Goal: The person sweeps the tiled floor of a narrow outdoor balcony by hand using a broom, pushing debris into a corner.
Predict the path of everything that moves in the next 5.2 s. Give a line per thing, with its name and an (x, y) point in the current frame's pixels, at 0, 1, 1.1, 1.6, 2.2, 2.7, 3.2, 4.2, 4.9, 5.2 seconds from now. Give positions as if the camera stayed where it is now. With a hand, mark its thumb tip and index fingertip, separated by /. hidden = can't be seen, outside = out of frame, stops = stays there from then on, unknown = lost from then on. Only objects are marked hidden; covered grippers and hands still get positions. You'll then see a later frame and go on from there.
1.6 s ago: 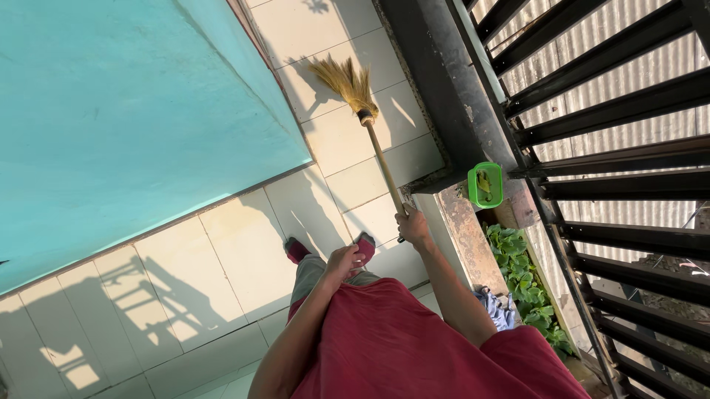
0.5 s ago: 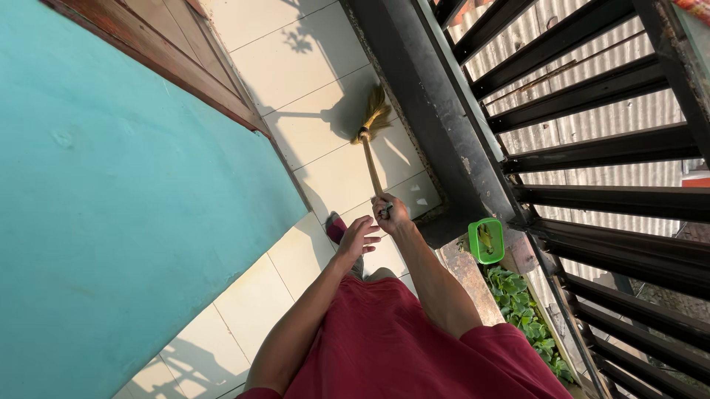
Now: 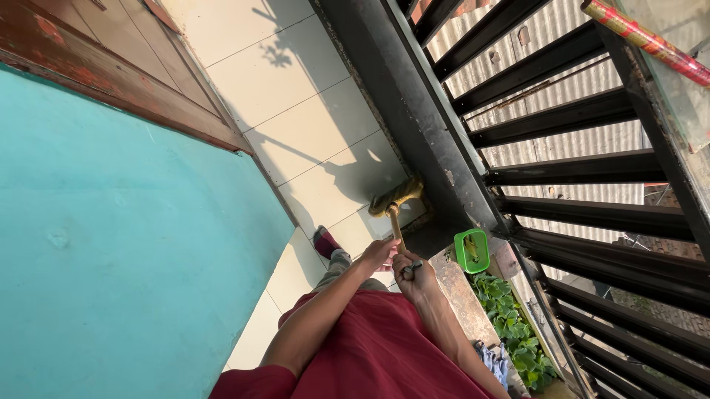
grass broom with wooden handle: (394, 214) (308, 196) (310, 220) (328, 150) (301, 120) (333, 96) (331, 98) (360, 79) (342, 135) (399, 209)
left hand: (397, 240)/(401, 250) (373, 234)/(384, 244) (379, 238)/(389, 250) (359, 195)/(368, 194) (351, 173)/(362, 171) (336, 179)/(346, 176) (360, 166)/(368, 165) (364, 184)/(372, 185) (346, 239)/(352, 242) (382, 255)/(388, 264)
right hand: (405, 249)/(404, 250) (388, 261)/(387, 264) (395, 257)/(397, 263) (379, 162)/(382, 164) (388, 143)/(379, 143) (375, 110)/(376, 112) (404, 123)/(408, 128) (418, 147)/(420, 151) (372, 203)/(374, 209) (394, 286)/(393, 288)

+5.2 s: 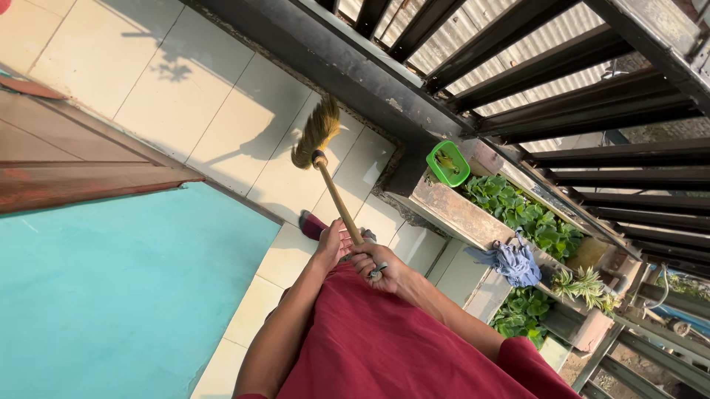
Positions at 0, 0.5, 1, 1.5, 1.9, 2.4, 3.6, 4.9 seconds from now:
grass broom with wooden handle: (324, 172) (354, 194) (386, 225) (367, 203) (256, 111) (241, 195) (218, 129) (172, 33)
left hand: (342, 220)/(353, 225) (366, 249)/(376, 253) (373, 287)/(382, 287) (371, 237)/(374, 243) (295, 184)/(296, 182) (323, 179)/(335, 185) (259, 89)/(275, 90) (200, 55)/(217, 59)
right hand: (356, 247)/(355, 250) (374, 234)/(383, 239) (413, 291)/(414, 299) (365, 243)/(365, 248) (298, 165)/(309, 165) (339, 192)/(349, 192) (271, 68)/(272, 75) (209, 50)/(208, 52)

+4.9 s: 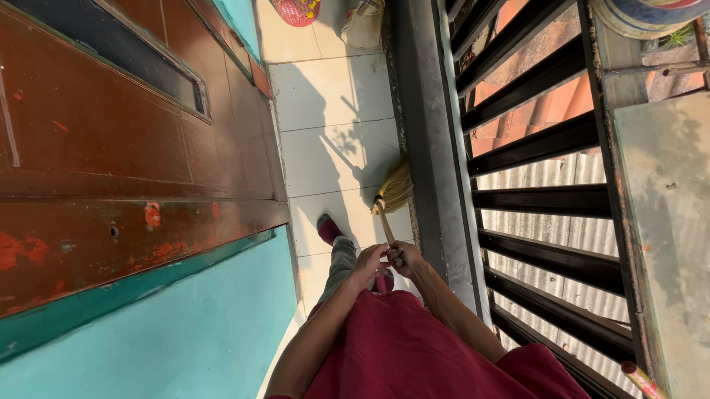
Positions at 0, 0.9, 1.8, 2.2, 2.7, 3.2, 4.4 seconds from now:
grass broom with wooden handle: (382, 212) (368, 174) (353, 165) (331, 124) (305, 177) (341, 119) (358, 141)
left hand: (384, 245)/(389, 247) (354, 207)/(358, 213) (354, 206)/(359, 212) (339, 193)/(350, 206) (341, 200)/(348, 210) (334, 195)/(343, 203) (332, 189)/(343, 197)
right hand: (391, 242)/(390, 244) (372, 212)/(373, 213) (363, 199)/(363, 203) (353, 211)/(355, 200) (354, 200)/(352, 199) (365, 191)/(370, 180) (433, 180)/(429, 174)

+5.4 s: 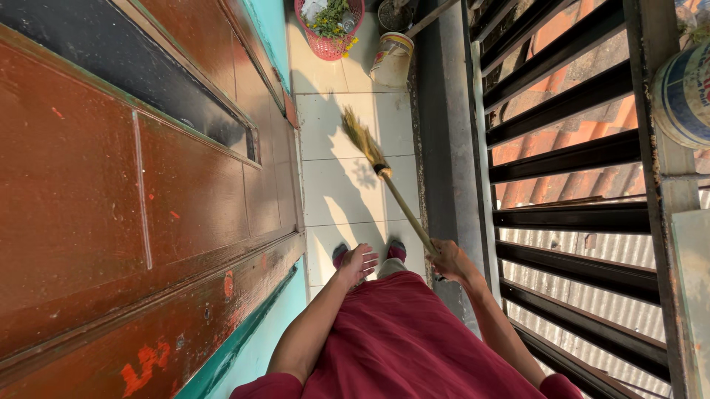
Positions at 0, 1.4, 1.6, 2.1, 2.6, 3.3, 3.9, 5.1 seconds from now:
grass broom with wooden handle: (387, 180) (349, 64) (378, 86) (385, 91) (354, 108) (354, 95) (349, 66) (389, 63)
left hand: (366, 243)/(374, 248) (383, 164)/(390, 169) (378, 169)/(384, 173) (387, 160)/(393, 164) (377, 175)/(384, 178) (389, 156)/(394, 160) (368, 180)/(375, 180) (385, 158)/(388, 164)
right hand: (427, 253)/(426, 250) (381, 78)/(379, 82) (405, 100)/(402, 105) (431, 140)/(433, 143) (389, 134)/(390, 137) (410, 138)/(401, 138) (402, 112)/(397, 110) (426, 115)/(418, 114)

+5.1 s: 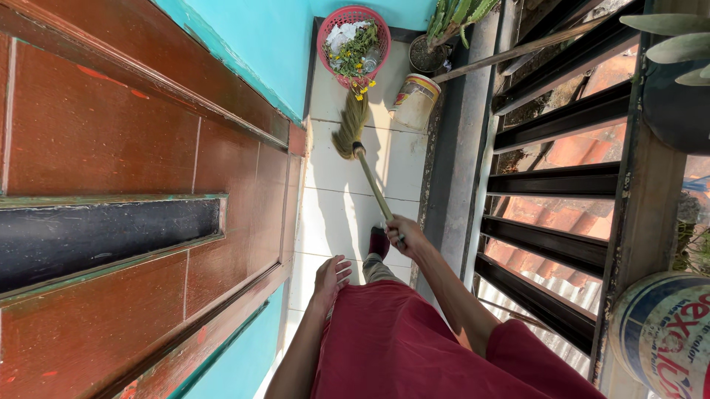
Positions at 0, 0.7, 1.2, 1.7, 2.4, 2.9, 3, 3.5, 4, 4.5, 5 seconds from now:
grass broom with wooden handle: (363, 160) (409, 210) (334, 231) (356, 250) (374, 337) (312, 374) outside outside outside outside outside
left hand: (338, 257)/(344, 258) (335, 273)/(338, 271) (331, 286)/(338, 284) (310, 316)/(320, 314) (300, 365)/(309, 360) outside outside outside outside outside outside
right hand: (389, 223)/(383, 217) (424, 266)/(419, 266) (379, 294)/(375, 289) (373, 317)/(376, 312) (403, 357)/(410, 349) outside outside outside outside outside outside

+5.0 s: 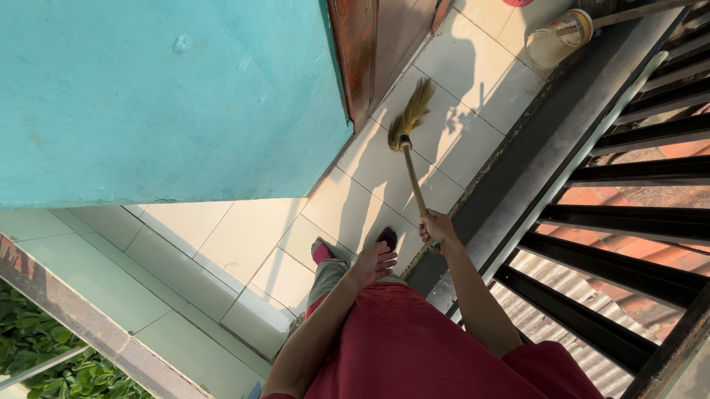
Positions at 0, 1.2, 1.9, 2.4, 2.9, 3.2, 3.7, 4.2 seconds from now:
grass broom with wooden handle: (407, 153) (420, 152) (474, 86) (471, 75) (490, 20) (513, 61) outside outside
left hand: (383, 243)/(390, 249) (438, 212)/(446, 226) (468, 146)/(471, 159) (464, 109)/(462, 125) (481, 91)/(482, 108) (480, 67)/(482, 86) (518, 34)/(520, 54) (487, 45)/(488, 62)
right hand: (420, 218)/(417, 219) (446, 217)/(444, 219) (477, 146)/(471, 149) (478, 123)/(472, 125) (501, 78)/(494, 77) (524, 110)/(520, 112) (583, 24)/(573, 29) outside

